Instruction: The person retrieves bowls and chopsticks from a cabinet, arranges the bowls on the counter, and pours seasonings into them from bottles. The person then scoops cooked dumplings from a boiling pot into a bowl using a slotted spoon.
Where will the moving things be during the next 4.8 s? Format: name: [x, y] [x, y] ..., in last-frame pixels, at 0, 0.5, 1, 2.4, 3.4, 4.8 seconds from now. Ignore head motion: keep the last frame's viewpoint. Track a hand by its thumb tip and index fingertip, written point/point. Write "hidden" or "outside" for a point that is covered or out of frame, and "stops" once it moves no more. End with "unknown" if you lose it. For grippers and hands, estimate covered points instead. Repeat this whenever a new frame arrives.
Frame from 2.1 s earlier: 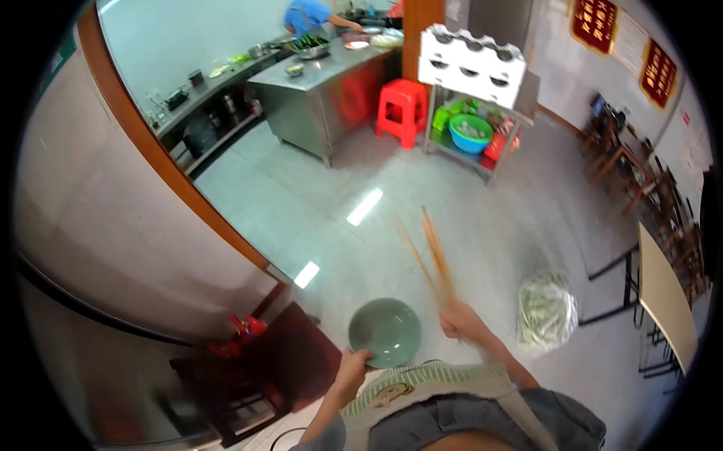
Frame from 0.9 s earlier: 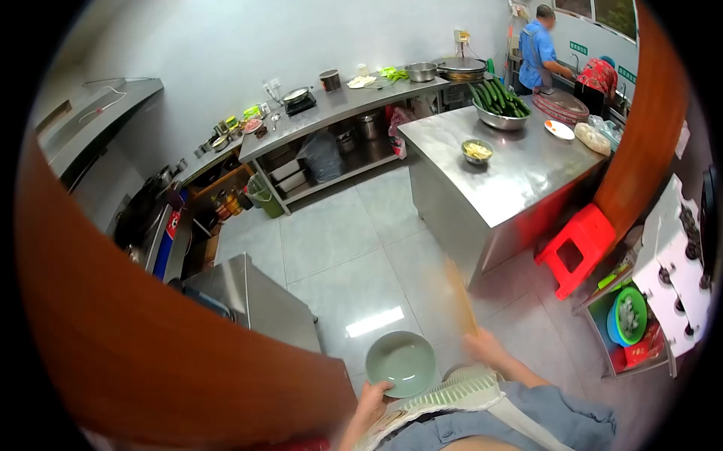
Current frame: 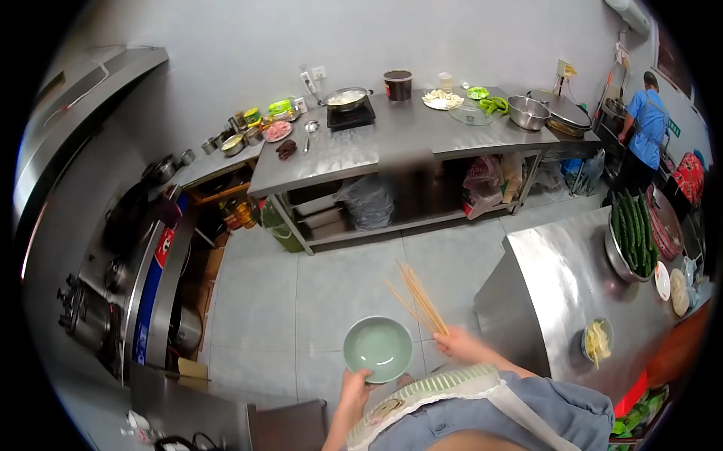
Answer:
small green bowl: [377, 350] [377, 190] [354, 139] [350, 129] [350, 129] [342, 132]
bunch of wooden chopsticks: [423, 300] [431, 195] [401, 145] [407, 137] stops
left hand: [372, 372]/[366, 357] [372, 205]/[369, 204] [349, 148]/[347, 150] [322, 117]/[320, 118] [316, 68]/[316, 68] [324, 131]/[324, 132]
right hand: [434, 336]/[437, 341] [432, 196]/[434, 201] [403, 139]/[409, 140] [369, 89]/[371, 94] [380, 99]/[378, 103] [355, 128]/[358, 130]

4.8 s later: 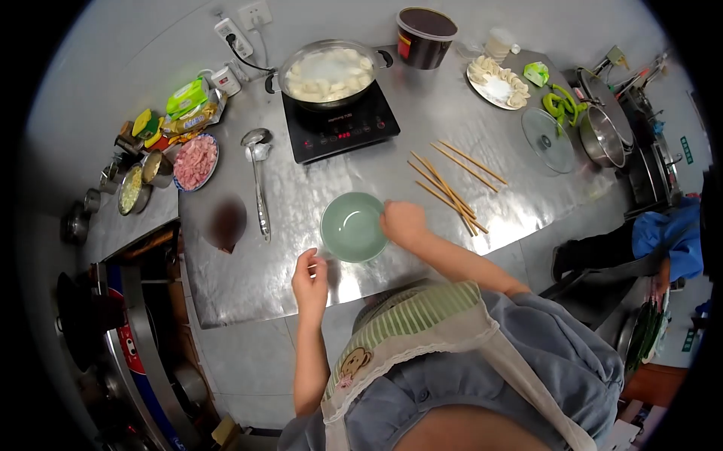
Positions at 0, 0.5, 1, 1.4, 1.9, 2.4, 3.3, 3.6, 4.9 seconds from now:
small green bowl: [355, 227] [410, 182] [432, 197] [434, 182] stops
green bowl: hidden [357, 226] [360, 228] [297, 215] [293, 235] stops
green bowl: hidden hidden hidden [362, 230] [358, 222] [354, 207] stops
left hand: [321, 261]/[317, 251] [337, 240]/[321, 236] [330, 232]/[322, 231] [276, 231]/[275, 233] [277, 250]/[277, 255] [244, 267]/[243, 252] unknown
right hand: [384, 217]/[390, 216] [431, 196]/[430, 202] [453, 207]/[450, 213] [444, 216]/[437, 230] [391, 221]/[388, 221] [433, 210]/[423, 217] [364, 282]/[359, 282] [307, 337]/[307, 337] [140, 322]/[143, 320]

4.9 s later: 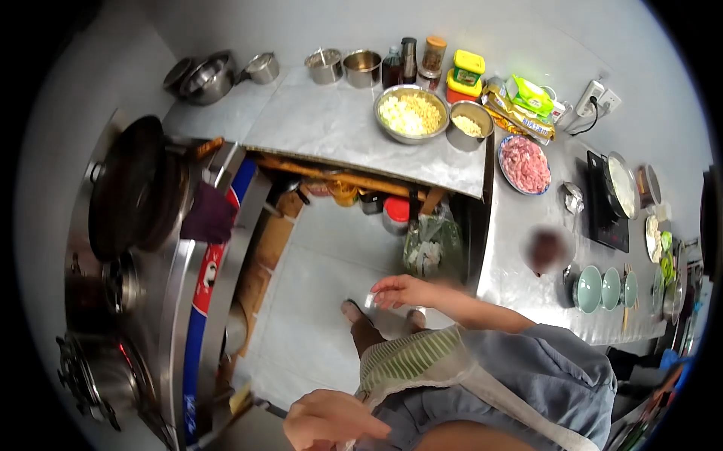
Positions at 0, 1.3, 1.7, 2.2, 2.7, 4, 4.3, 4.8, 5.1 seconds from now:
dark sauce bottle with pale cap: [392, 68] [392, 68] [392, 68] [388, 65] [378, 63] stops
steel and glass sauce dispenser with black lid: [409, 61] [409, 61] [409, 61] [409, 61] [411, 61] [411, 58] [381, 53] [330, 146] [376, 246]
left hand: outside/[359, 426] [237, 91]/[258, 92] [242, 81]/[257, 82] [252, 76]/[269, 82] [263, 76]/[278, 79] [270, 95]/[282, 95] [277, 99]/[282, 87] [310, 138]/[343, 112] [364, 245]/[406, 234]
right hand: [381, 298]/[372, 294] [342, 65]/[358, 66] [353, 66]/[374, 73] [372, 68]/[393, 69] [395, 63]/[415, 66] [392, 56]/[410, 54] [353, 55]/[370, 45] [312, 162]/[337, 139] [360, 265]/[395, 228]

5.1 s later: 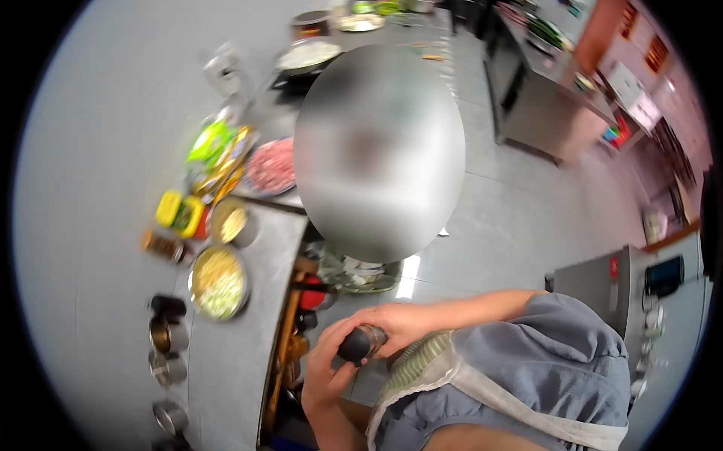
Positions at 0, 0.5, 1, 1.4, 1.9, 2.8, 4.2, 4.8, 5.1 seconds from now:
steel and glass sauce dispenser with black lid: [363, 343] [563, 217] [544, 158] [507, 101] [472, 47] [424, 33] [419, 31] stops
left hand: [364, 359]/[353, 322] [556, 230]/[558, 200] [534, 176]/[539, 145] [486, 127]/[477, 113] [473, 111]/[463, 108] [441, 116]/[441, 118] stops
right hand: [381, 356]/[343, 325] [543, 248]/[534, 211] [526, 195]/[513, 166] [500, 129]/[498, 109] [474, 67]/[471, 52] [432, 44]/[427, 33] [428, 39]/[419, 30] stops

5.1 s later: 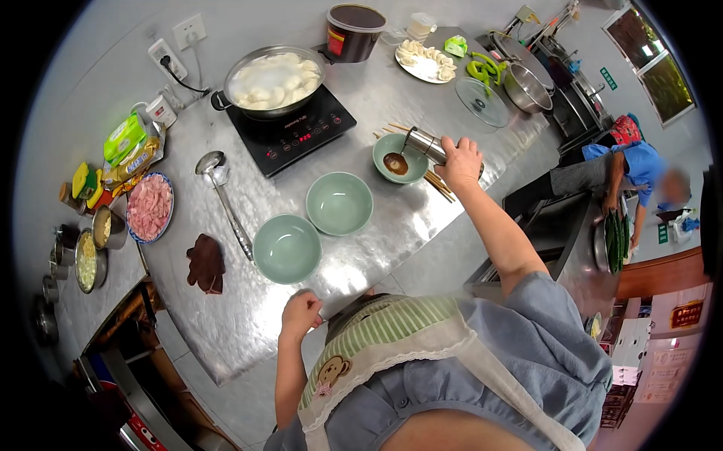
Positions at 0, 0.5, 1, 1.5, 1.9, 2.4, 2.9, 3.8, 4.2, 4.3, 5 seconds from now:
steel and glass sauce dispenser with black lid: [436, 150] [436, 153] [439, 156] [426, 164] [387, 195] [376, 198] [377, 197] [366, 189] stops
right hand: [442, 168]/[444, 143] [441, 172]/[444, 145] [441, 177]/[450, 152] [427, 186]/[438, 160] [396, 211]/[395, 180] [389, 208]/[381, 181] [391, 208]/[380, 180] [382, 203]/[369, 174] [376, 206]/[365, 176] stops

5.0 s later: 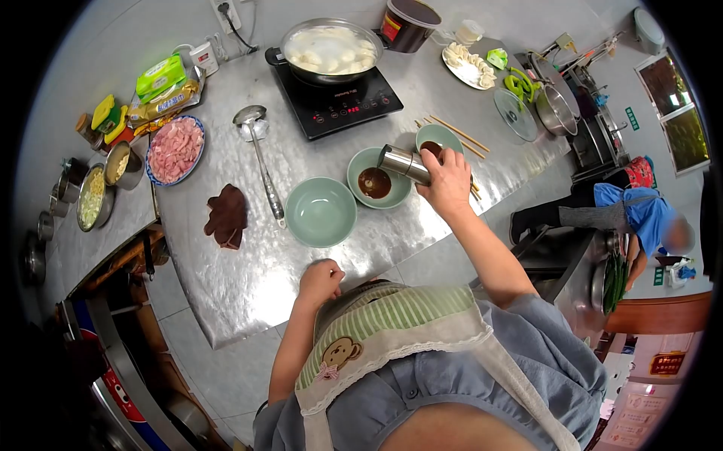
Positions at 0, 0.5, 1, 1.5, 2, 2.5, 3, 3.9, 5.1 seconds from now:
steel and glass sauce dispenser with black lid: [413, 168] [424, 174] [406, 180] [367, 197] [360, 198] [356, 199] [346, 199] [359, 210] [352, 204]
right hand: [423, 184]/[422, 154] [426, 197]/[434, 164] [410, 204]/[416, 172] [383, 211]/[372, 178] [378, 213]/[363, 179] [375, 213]/[357, 180] [366, 211]/[347, 181] [376, 221]/[359, 190] [370, 220]/[359, 183]

